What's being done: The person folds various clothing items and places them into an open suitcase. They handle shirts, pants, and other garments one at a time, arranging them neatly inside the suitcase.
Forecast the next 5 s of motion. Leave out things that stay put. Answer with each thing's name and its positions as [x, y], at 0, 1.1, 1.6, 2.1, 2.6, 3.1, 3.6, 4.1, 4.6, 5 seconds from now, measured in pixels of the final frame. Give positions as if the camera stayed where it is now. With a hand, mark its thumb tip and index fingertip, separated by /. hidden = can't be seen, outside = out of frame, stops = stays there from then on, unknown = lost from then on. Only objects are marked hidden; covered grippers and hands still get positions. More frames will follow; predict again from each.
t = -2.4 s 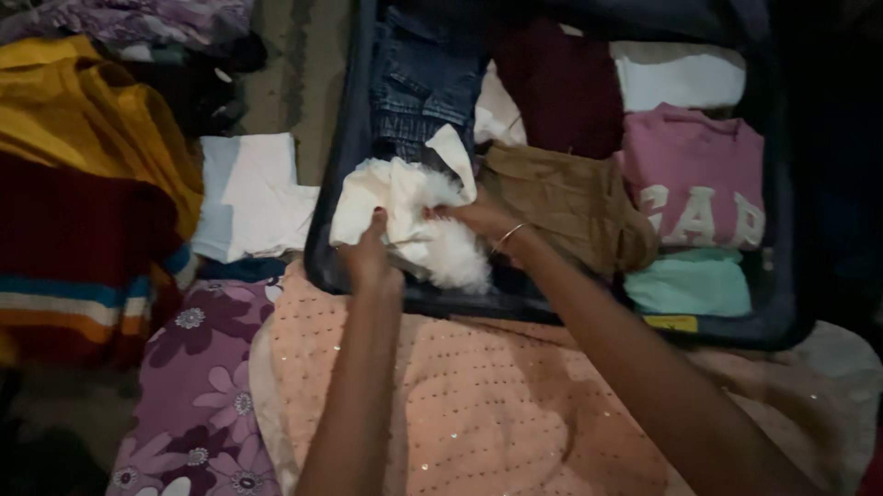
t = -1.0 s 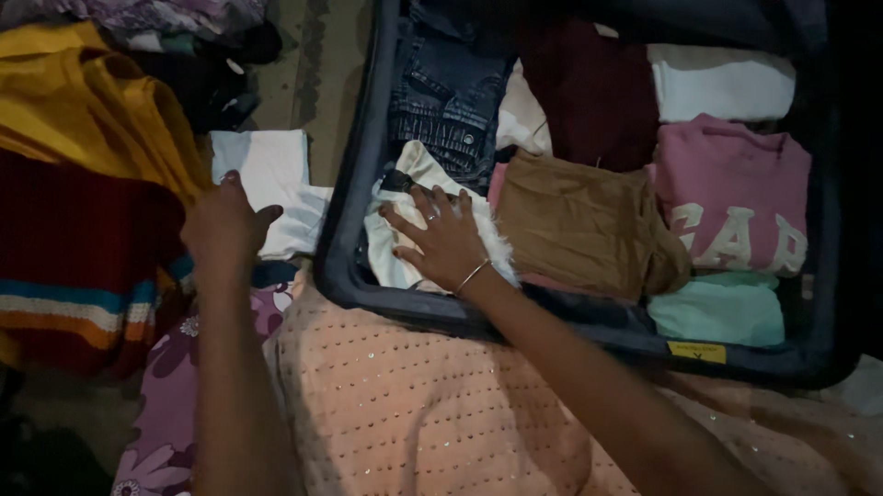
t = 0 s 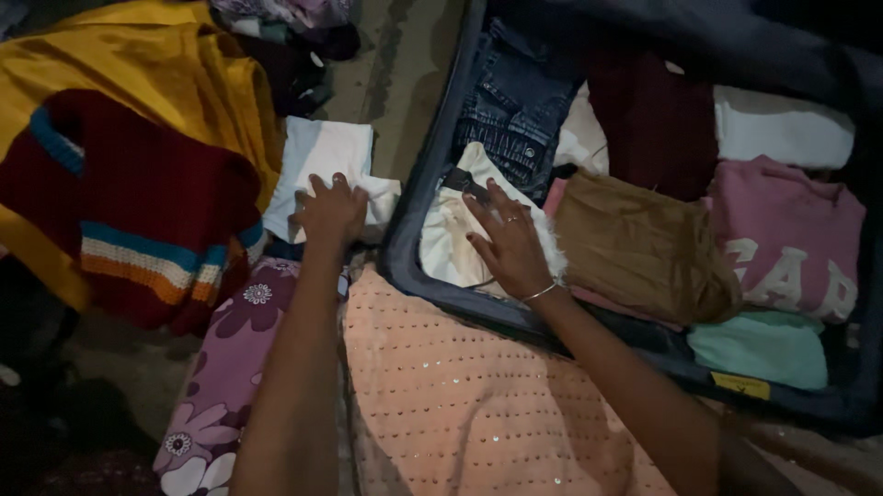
folded white shirt: [331, 176] [547, 108] [572, 91] [528, 92] stops
left hand: [359, 194]/[336, 176] [555, 169]/[547, 101] [525, 123]/[511, 103] [492, 123]/[488, 87] [483, 125]/[476, 84] [573, 135]/[573, 91] [672, 260]/[658, 203] [824, 310]/[849, 258] [796, 332]/[829, 288] [805, 336]/[841, 291]
right hand: [469, 236]/[467, 195] [610, 153]/[577, 141] [612, 108]/[615, 79] [520, 81]/[530, 35] [510, 78]/[523, 34] [635, 205]/[647, 170] [685, 284]/[707, 248] outside/[879, 343] outside outside

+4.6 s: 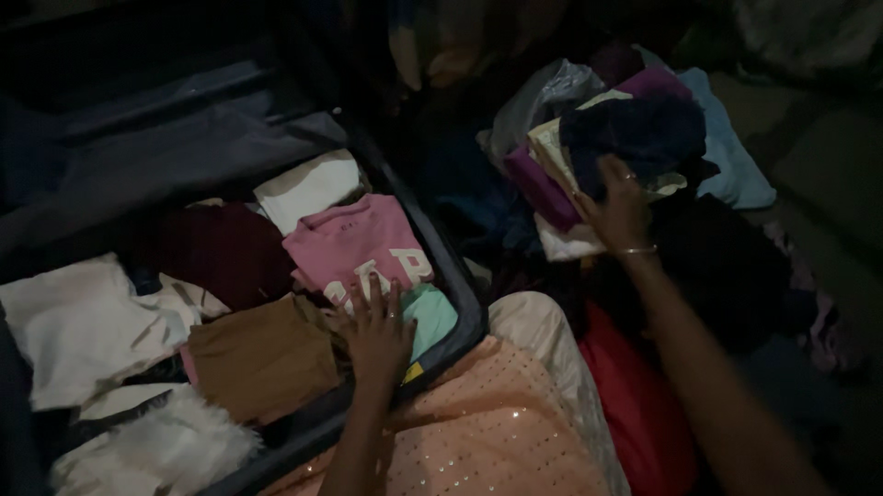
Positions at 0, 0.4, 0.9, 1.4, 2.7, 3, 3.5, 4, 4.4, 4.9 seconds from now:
navy plaid garment: [635, 138] [635, 138] [638, 139] [418, 348] [82, 495] outside outside [108, 492] stops
left hand: [413, 319]/[393, 280] [417, 317]/[397, 278] [415, 319]/[396, 279] [408, 341]/[359, 289] outside outside [143, 481]/[87, 461] [143, 468]/[82, 442] [124, 457]/[71, 435] [148, 417]/[131, 410]
right hand: [580, 195]/[601, 162] [593, 194]/[609, 154] [611, 161]/[619, 144] [491, 195]/[478, 176] [199, 446]/[181, 387] [159, 469]/[129, 443] outside/[94, 489] outside/[124, 474] outside/[129, 453] [206, 381]/[176, 350]

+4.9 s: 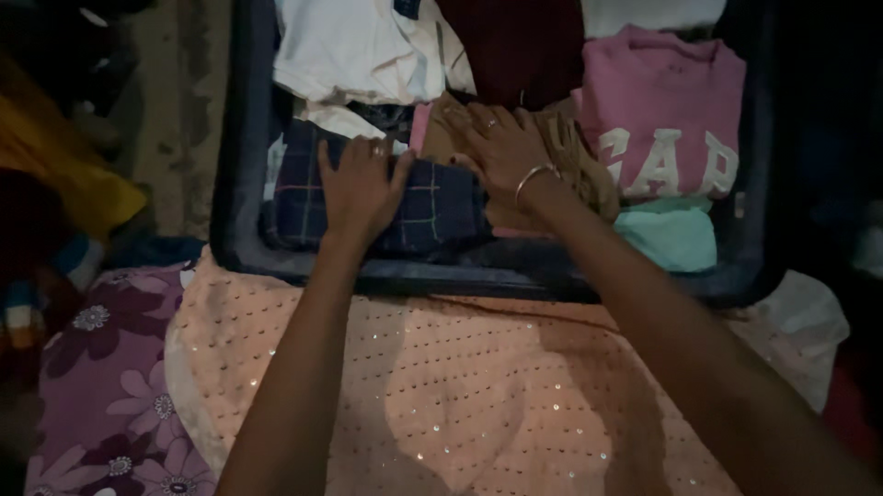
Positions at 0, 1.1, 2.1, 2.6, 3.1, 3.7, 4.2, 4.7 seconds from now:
folded brown garment: [521, 165] [521, 165] [524, 197] [523, 194] [529, 200] [527, 178] [539, 179] [539, 179]
left hand: [408, 154]/[389, 138] [407, 152]/[397, 141] [418, 163]/[400, 143] [414, 159]/[402, 145] [411, 163]/[402, 122] [434, 162]/[440, 118] [466, 135]/[434, 95] [417, 120]/[417, 125]
right hand: [455, 155]/[449, 108] [422, 153]/[415, 137] [479, 165]/[503, 137] [471, 165]/[490, 135] [473, 143]/[481, 128] [472, 139]/[468, 90] [488, 171]/[500, 114] [485, 189]/[499, 132]

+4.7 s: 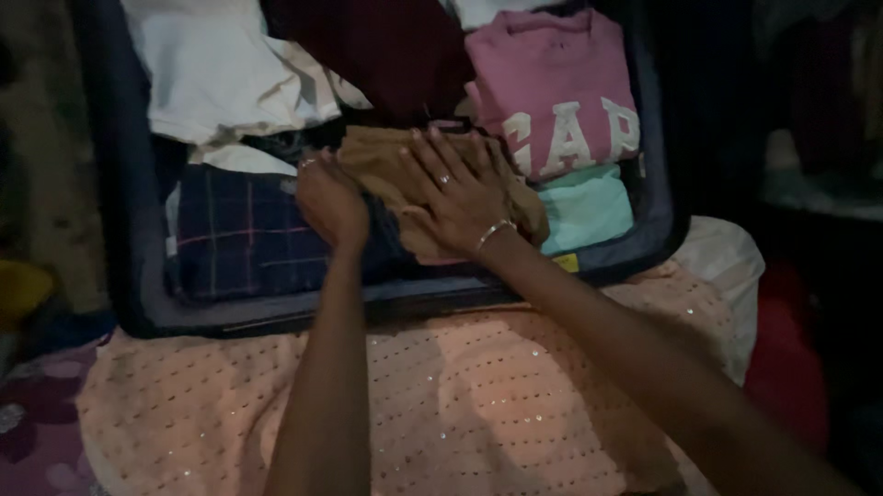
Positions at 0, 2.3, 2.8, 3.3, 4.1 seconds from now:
left hand: [326, 151]/[329, 156] [464, 130]/[418, 86] [560, 102]/[567, 36] [598, 118]/[601, 54] [582, 125]/[588, 66]
right hand: [405, 206]/[404, 149] [540, 101]/[563, 51] unknown

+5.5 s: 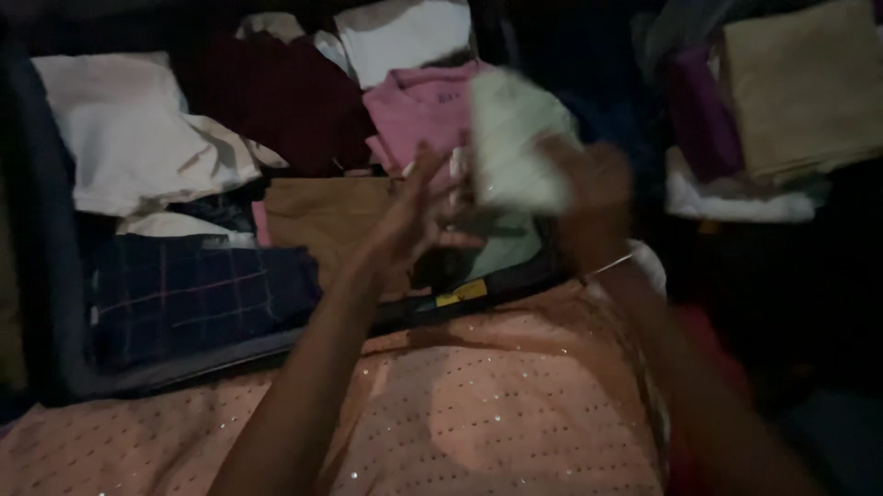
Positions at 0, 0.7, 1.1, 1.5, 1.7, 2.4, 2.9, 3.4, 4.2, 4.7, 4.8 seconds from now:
pale green embroidered blouse: [521, 145] [379, 230] [277, 205] [141, 157] [84, 139] [92, 140] [83, 138] [102, 163] stops
left hand: [440, 161]/[447, 153] [343, 241]/[338, 228] [253, 246]/[259, 226] [119, 189]/[86, 151] [31, 153]/outside [101, 132]/[41, 87] [82, 119]/[43, 71] [96, 118]/[39, 73] [161, 205]/[103, 169] [179, 245]/[119, 216] [184, 249]/[122, 218]
right hand: [563, 182]/[549, 155] [423, 198]/[444, 137] [336, 176]/[348, 174] [282, 188]/[286, 167] [245, 202]/[241, 160] [121, 182]/[98, 122] [125, 150]/[103, 92] [117, 118]/[98, 81] [187, 178]/[173, 147] [215, 236]/[188, 202] [214, 237]/[189, 200]

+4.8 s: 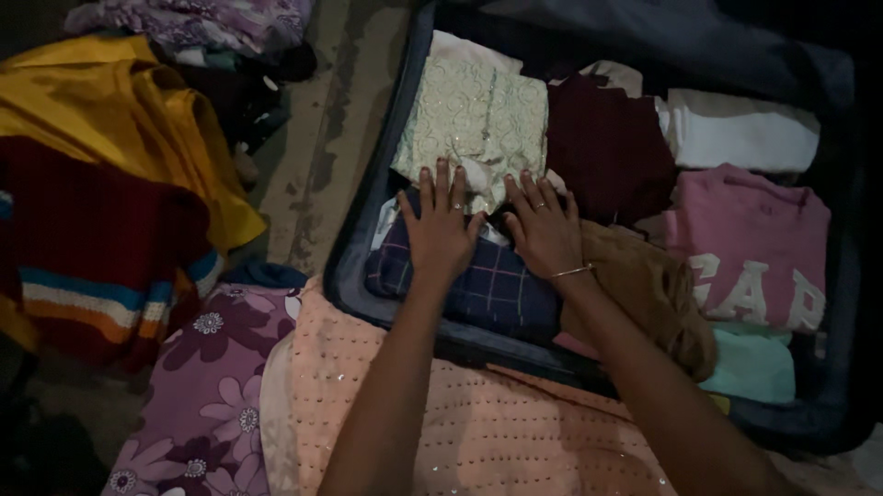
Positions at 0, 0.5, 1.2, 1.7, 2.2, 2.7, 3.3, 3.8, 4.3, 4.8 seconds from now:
navy plaid garment: [466, 282] [466, 282] [466, 282] [466, 282] [466, 282] [466, 282] [466, 282] [466, 282] [429, 281] [421, 287]
pale green embroidered blouse: [476, 127] [476, 127] [476, 127] [481, 128] [446, 137] stops
left hand: [481, 212]/[458, 165] [444, 198]/[430, 159] [440, 196]/[418, 156] [440, 198]/[418, 158] [436, 205]/[420, 153] [423, 191]/[425, 144] [431, 193]/[426, 147] [422, 186]/[415, 151] [377, 216]/[376, 208] [397, 216]/[394, 177]
right hand: [508, 215]/[509, 176] [459, 215]/[457, 178] [428, 147]/[424, 110] [428, 120]/[432, 106] [425, 123]/[423, 83] [453, 120]/[436, 99] [423, 105]/[425, 77] [446, 186]/[445, 168] [441, 254]/[456, 231] [427, 252]/[411, 217]

